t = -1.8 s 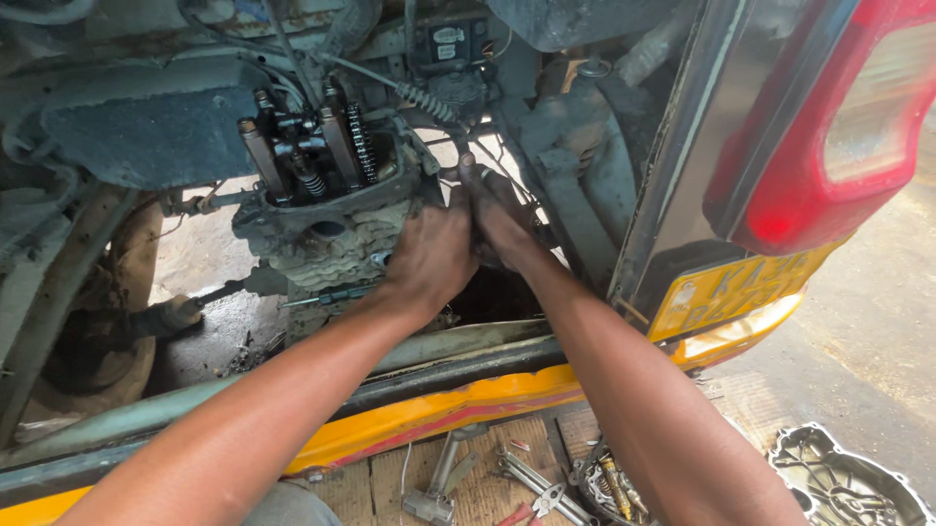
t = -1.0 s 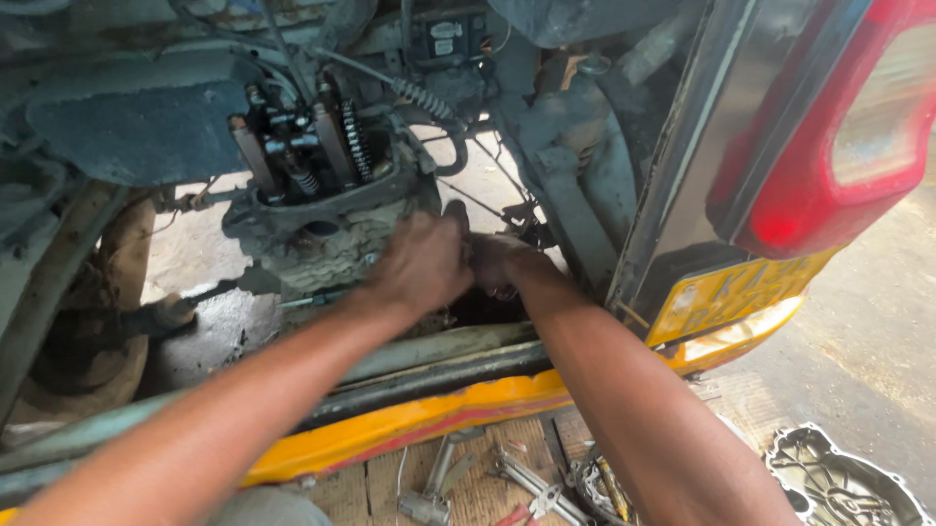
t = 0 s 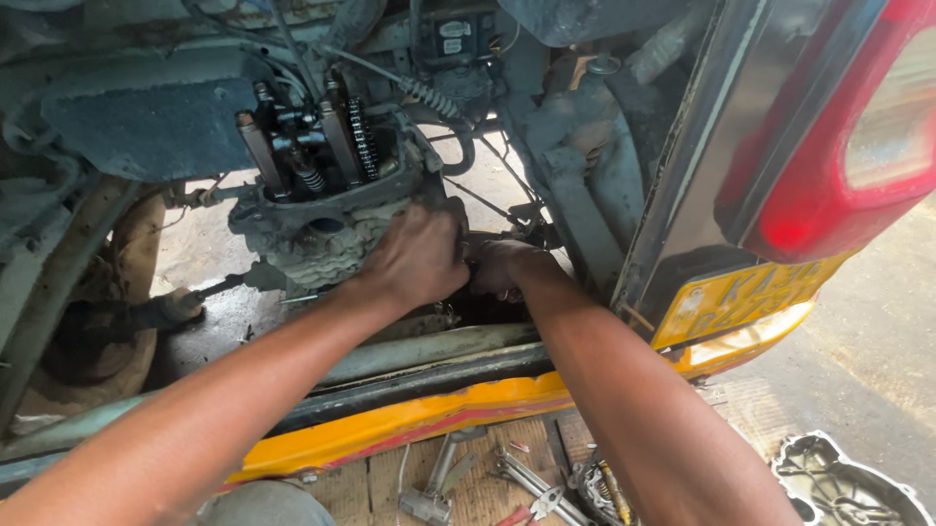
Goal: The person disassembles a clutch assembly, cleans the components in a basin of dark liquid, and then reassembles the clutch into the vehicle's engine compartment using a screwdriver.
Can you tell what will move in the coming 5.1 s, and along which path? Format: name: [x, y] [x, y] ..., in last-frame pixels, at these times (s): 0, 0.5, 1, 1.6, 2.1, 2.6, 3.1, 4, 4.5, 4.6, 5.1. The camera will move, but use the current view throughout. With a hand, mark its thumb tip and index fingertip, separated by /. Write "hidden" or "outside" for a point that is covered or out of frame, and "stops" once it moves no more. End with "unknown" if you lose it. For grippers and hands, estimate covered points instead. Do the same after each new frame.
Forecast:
green-handled long screwdriver: [458, 226] [456, 221] [456, 227] [495, 246] [505, 226] [511, 226] [497, 238] [418, 296] [412, 300] stops
left hand: [452, 270]/[443, 250] [453, 254]/[439, 245] [455, 259]/[443, 249] [517, 232]/[506, 181] [497, 239]/[493, 229] [503, 239]/[508, 218] [498, 263]/[487, 242] [432, 303]/[440, 264] [427, 312]/[428, 291] [427, 308]/[427, 287] [413, 323]/[427, 292]
right hand: [474, 291]/[464, 268] [468, 292]/[474, 285] [471, 305]/[459, 273] [484, 231]/[492, 228] [493, 238]/[503, 235] [491, 253]/[500, 254] [491, 286]/[504, 287] [470, 291]/[477, 286] [456, 304]/[463, 307] [456, 306]/[464, 307] [463, 309]/[479, 312]

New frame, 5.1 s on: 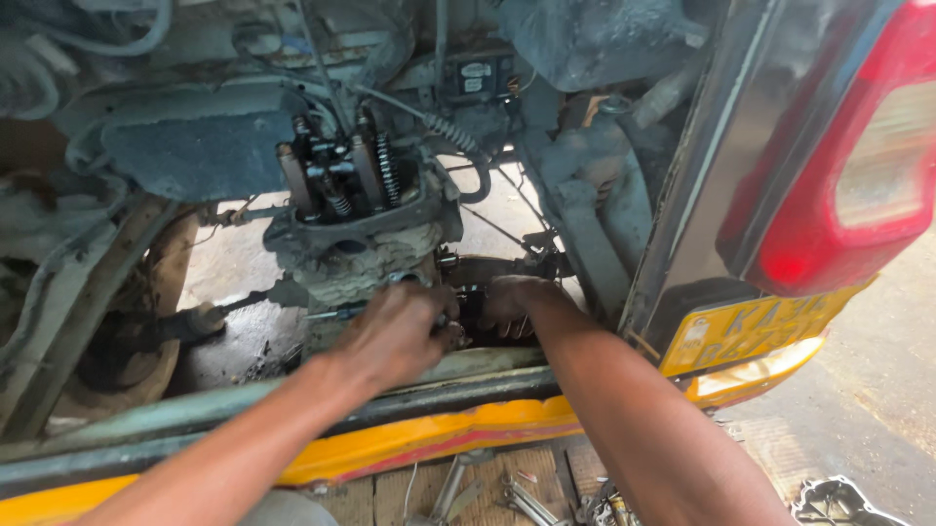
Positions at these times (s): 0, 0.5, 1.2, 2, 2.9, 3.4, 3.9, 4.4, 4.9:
green-handled long screwdriver: [437, 321] [421, 315] [532, 266] [508, 289] [518, 304] [524, 318] [523, 320] [522, 326] [521, 315]
left hand: [437, 337]/[451, 309] [429, 338]/[442, 323] [537, 222]/[535, 167] [515, 295]/[518, 272] [533, 305]/[531, 303] [503, 334]/[500, 325] [507, 327]/[506, 324] [513, 329]/[513, 334] [512, 315]/[511, 318]
right hand: [483, 328]/[498, 333] [487, 326]/[499, 328] [512, 212]/[507, 222] [527, 223]/[534, 234] [528, 298]/[531, 296] [537, 302]/[543, 296] stops

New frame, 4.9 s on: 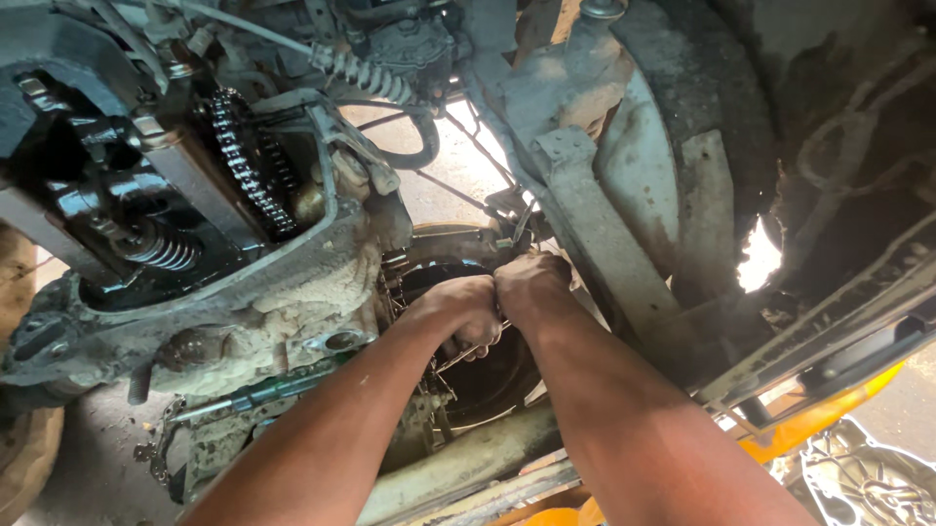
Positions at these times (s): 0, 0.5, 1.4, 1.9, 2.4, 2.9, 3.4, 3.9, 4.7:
green-handled long screwdriver: [502, 327] [494, 323] [492, 320] [507, 326] [499, 320] [499, 320] [497, 321] [498, 327] [514, 351]
left hand: [493, 339]/[490, 341] [485, 338]/[482, 341] [476, 322]/[481, 308] [480, 349]/[483, 342] [473, 339]/[486, 324] [472, 329]/[483, 325] [469, 333]/[479, 326] [468, 333]/[479, 329] [480, 368]/[490, 353]
right hand: [519, 296]/[520, 285] [512, 289]/[513, 275] [515, 278]/[516, 271] [519, 297]/[522, 277] [518, 292]/[519, 280] [520, 294]/[523, 275] [522, 305]/[523, 288] [522, 311]/[522, 295] [531, 322]/[532, 305]

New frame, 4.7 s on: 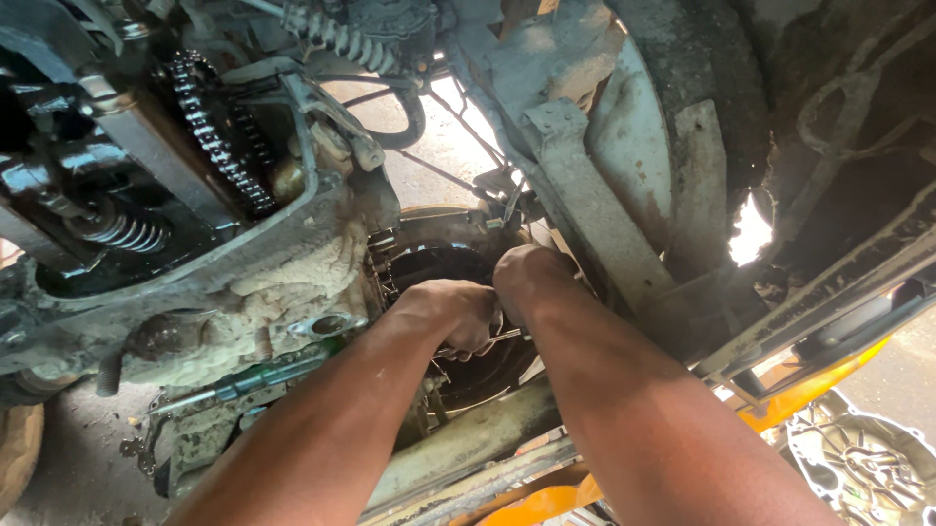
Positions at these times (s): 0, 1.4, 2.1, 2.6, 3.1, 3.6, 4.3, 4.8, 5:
green-handled long screwdriver: [509, 335] [500, 307] [495, 304] [491, 288] [489, 286] [479, 293] [495, 294] stops
left hand: [474, 351]/[484, 336] [466, 326]/[474, 326] [463, 326]/[497, 310] [468, 309]/[470, 305] [457, 321]/[461, 319] [446, 340]/[456, 311] [428, 379]/[461, 322] [435, 385]/[442, 350] [442, 391]/[447, 337]
right hand: [526, 305]/[527, 287] [519, 299]/[518, 274] [511, 297]/[507, 267] [504, 256]/[501, 238] [496, 252]/[498, 237] [491, 257]/[496, 242] [495, 271]/[506, 259] [498, 276]/[512, 265] [498, 281]/[514, 269]

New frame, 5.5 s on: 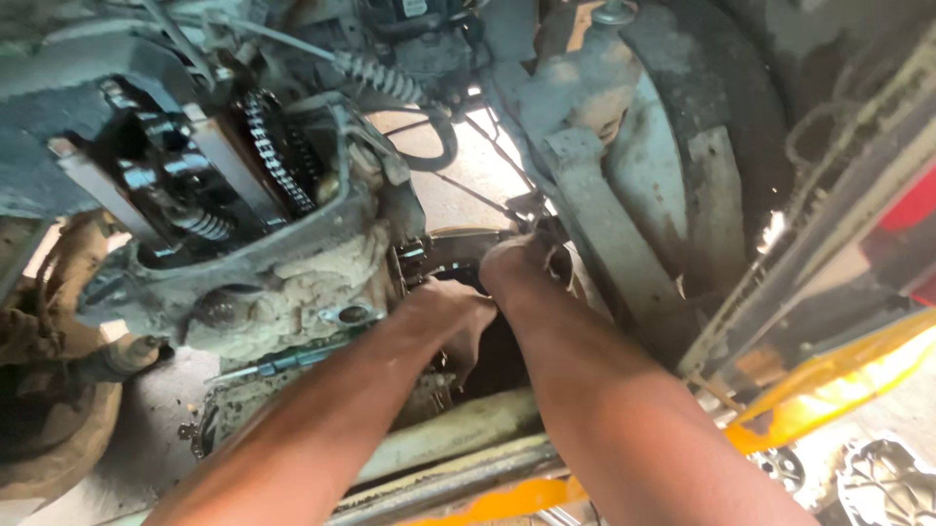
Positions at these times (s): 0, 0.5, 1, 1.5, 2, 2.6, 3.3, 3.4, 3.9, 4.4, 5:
green-handled long screwdriver: [509, 297] [501, 285] [507, 293] [499, 296] [505, 316] [505, 319] [504, 321] [504, 320] [510, 326] [515, 319] [516, 319]
left hand: [448, 380]/[462, 334] [435, 368]/[449, 332] [448, 381]/[462, 331] [451, 345]/[446, 314] [452, 323]/[449, 309] [449, 327]/[448, 315] [443, 329]/[454, 313] [446, 330]/[454, 317] [453, 329]/[459, 321] [452, 337]/[455, 331] [454, 341]/[455, 335]
right hand: [504, 274]/[520, 264] [506, 277]/[516, 261] [503, 279]/[510, 263] [493, 260]/[509, 252] [517, 280]/[525, 270] [516, 282]/[522, 270] [511, 287]/[515, 274] [513, 287]/[515, 274] [514, 286]/[517, 271] [515, 289]/[518, 274] [521, 292]/[526, 273]

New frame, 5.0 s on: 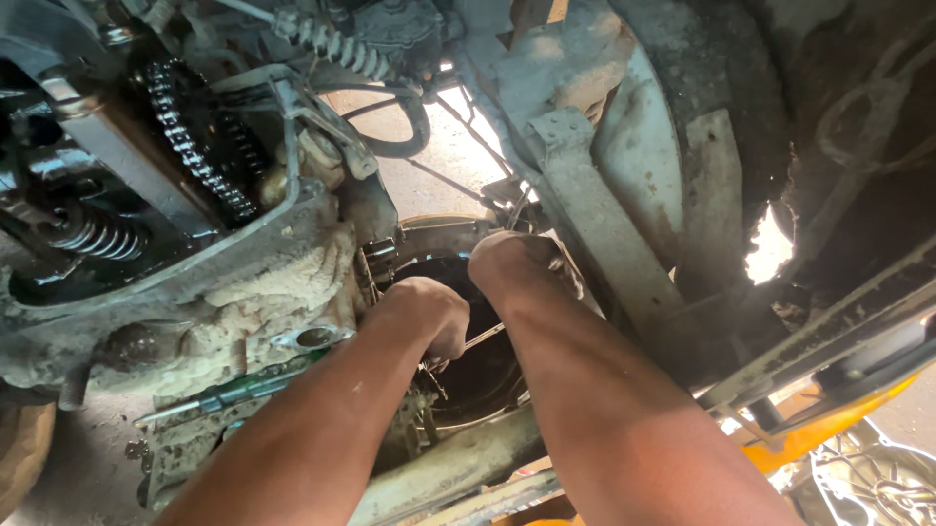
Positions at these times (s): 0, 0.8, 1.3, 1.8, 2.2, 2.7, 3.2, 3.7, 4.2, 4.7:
right hand: [505, 298]/[510, 276] [513, 317]/[516, 292] [510, 326]/[513, 299] [504, 327]/[504, 297] [528, 317]/[522, 302] [502, 337]/[508, 331] [506, 324]/[509, 297] [507, 327]/[517, 314] [517, 334]/[522, 311] [502, 323]/[501, 315]

